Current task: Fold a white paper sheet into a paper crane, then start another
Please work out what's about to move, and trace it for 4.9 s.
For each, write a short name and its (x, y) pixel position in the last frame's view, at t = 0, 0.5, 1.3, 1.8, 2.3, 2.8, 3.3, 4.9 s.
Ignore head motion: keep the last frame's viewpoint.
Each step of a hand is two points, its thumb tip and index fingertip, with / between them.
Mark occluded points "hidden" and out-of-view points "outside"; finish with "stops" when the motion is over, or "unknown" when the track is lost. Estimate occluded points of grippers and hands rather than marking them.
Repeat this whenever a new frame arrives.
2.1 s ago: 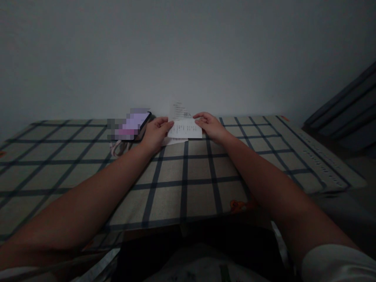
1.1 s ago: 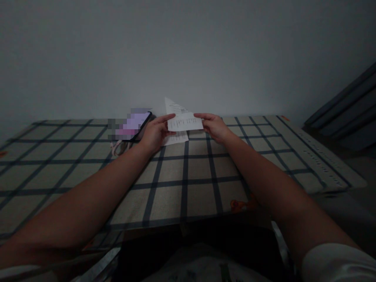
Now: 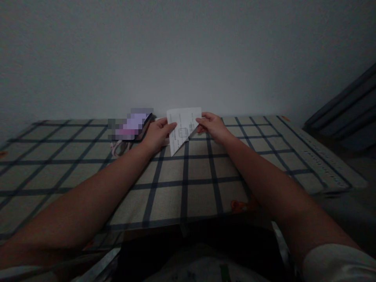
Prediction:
white printed paper sheet: (182, 127) (181, 131) (181, 129) (182, 129) (181, 130) (181, 130) (179, 131) (182, 139)
left hand: (178, 125)/(178, 123) (171, 126)/(173, 123) (180, 125)/(180, 123) (179, 123)/(179, 125) (178, 123)/(179, 127) (177, 122)/(177, 127) (172, 119)/(174, 127) (183, 129)/(179, 137)
right hand: (195, 120)/(195, 118) (200, 123)/(195, 122) (193, 123)/(193, 110) (191, 124)/(192, 126) (192, 122)/(192, 125) (193, 121)/(192, 126) (193, 120)/(193, 126) (188, 130)/(189, 132)

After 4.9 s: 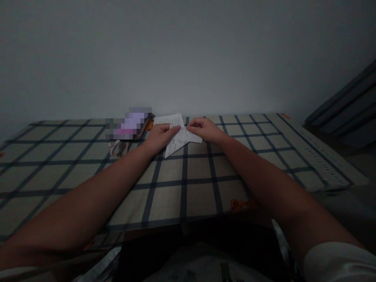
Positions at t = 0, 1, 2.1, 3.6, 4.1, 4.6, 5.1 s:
white printed paper sheet: (181, 138) (178, 129) (182, 130) (180, 129) (186, 131) (186, 129) (183, 129)
left hand: (181, 128)/(178, 136) (174, 119)/(174, 121) (179, 123)/(179, 122) (161, 111)/(177, 117) (184, 132)/(182, 120) (183, 128)/(177, 128) (180, 125)/(175, 125)
right hand: (186, 129)/(188, 130) (195, 119)/(195, 122) (193, 119)/(194, 123) (196, 119)/(194, 118) (193, 117)/(191, 117) (190, 123)/(192, 125) (188, 127)/(191, 130)

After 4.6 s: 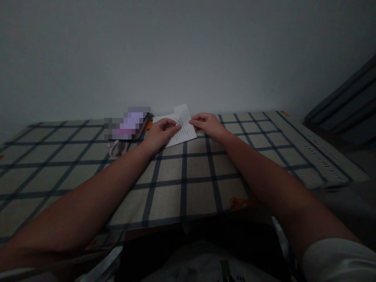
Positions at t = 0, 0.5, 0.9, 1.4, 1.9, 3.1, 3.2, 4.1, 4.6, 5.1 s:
white printed paper sheet: (185, 128) (182, 128) (184, 132) (184, 138) (181, 139) (178, 151) (178, 151) (178, 148) stops
right hand: (189, 122)/(191, 124) (187, 126)/(190, 129) (188, 122)/(190, 126) (190, 119)/(186, 115) (191, 123)/(186, 118) (183, 130)/(184, 130) stops

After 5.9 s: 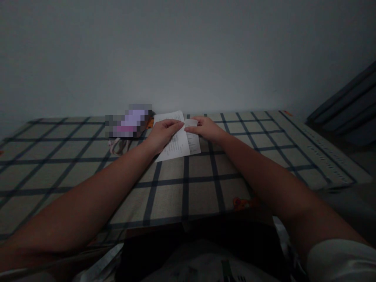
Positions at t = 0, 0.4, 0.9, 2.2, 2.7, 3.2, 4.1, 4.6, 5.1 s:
white printed paper sheet: (180, 143) (180, 143) (180, 143) (181, 139) (180, 139) (180, 138) (179, 137) stops

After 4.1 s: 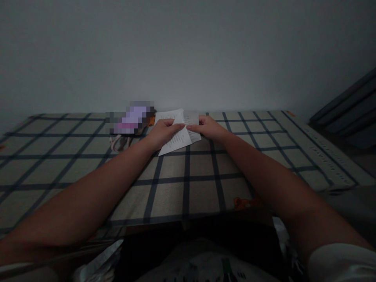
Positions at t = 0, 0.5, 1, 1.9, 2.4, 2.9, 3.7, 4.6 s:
white printed paper sheet: (180, 136) (180, 135) (180, 133) (180, 132) (179, 132) (178, 132) (178, 127) (177, 125)
left hand: (185, 127)/(184, 129) (185, 128)/(184, 128) (186, 129)/(184, 129) (185, 130)/(184, 129) (185, 128)/(184, 126) (185, 130)/(185, 125) (187, 131)/(186, 123) (187, 130)/(187, 121)

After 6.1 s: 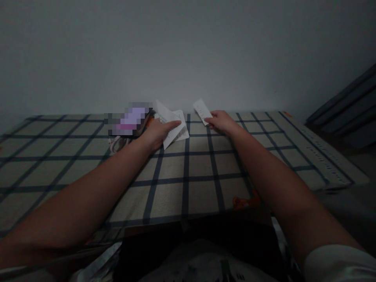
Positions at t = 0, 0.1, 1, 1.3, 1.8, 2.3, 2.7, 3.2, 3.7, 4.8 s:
white printed paper sheet: (171, 125) (170, 124) (171, 124) (175, 126) (183, 127) (181, 121) (182, 118) (181, 121) (185, 120) (186, 126)
left hand: (182, 123)/(180, 118) (181, 122)/(179, 117) (181, 121)/(180, 117) (182, 120)/(182, 118) (181, 118)/(182, 119) (172, 112)/(175, 113) (172, 115)/(174, 113) (171, 115)/(178, 113) (179, 116)/(184, 112) (187, 130)/(186, 121)
right hand: (205, 121)/(204, 121) (209, 123)/(207, 120) (201, 123)/(201, 122) (186, 125)/(187, 129) (186, 123)/(191, 126) (194, 117)/(198, 120) (197, 123)/(193, 109) (187, 137)/(182, 124) (189, 120)/(200, 129) (187, 118)/(191, 122)

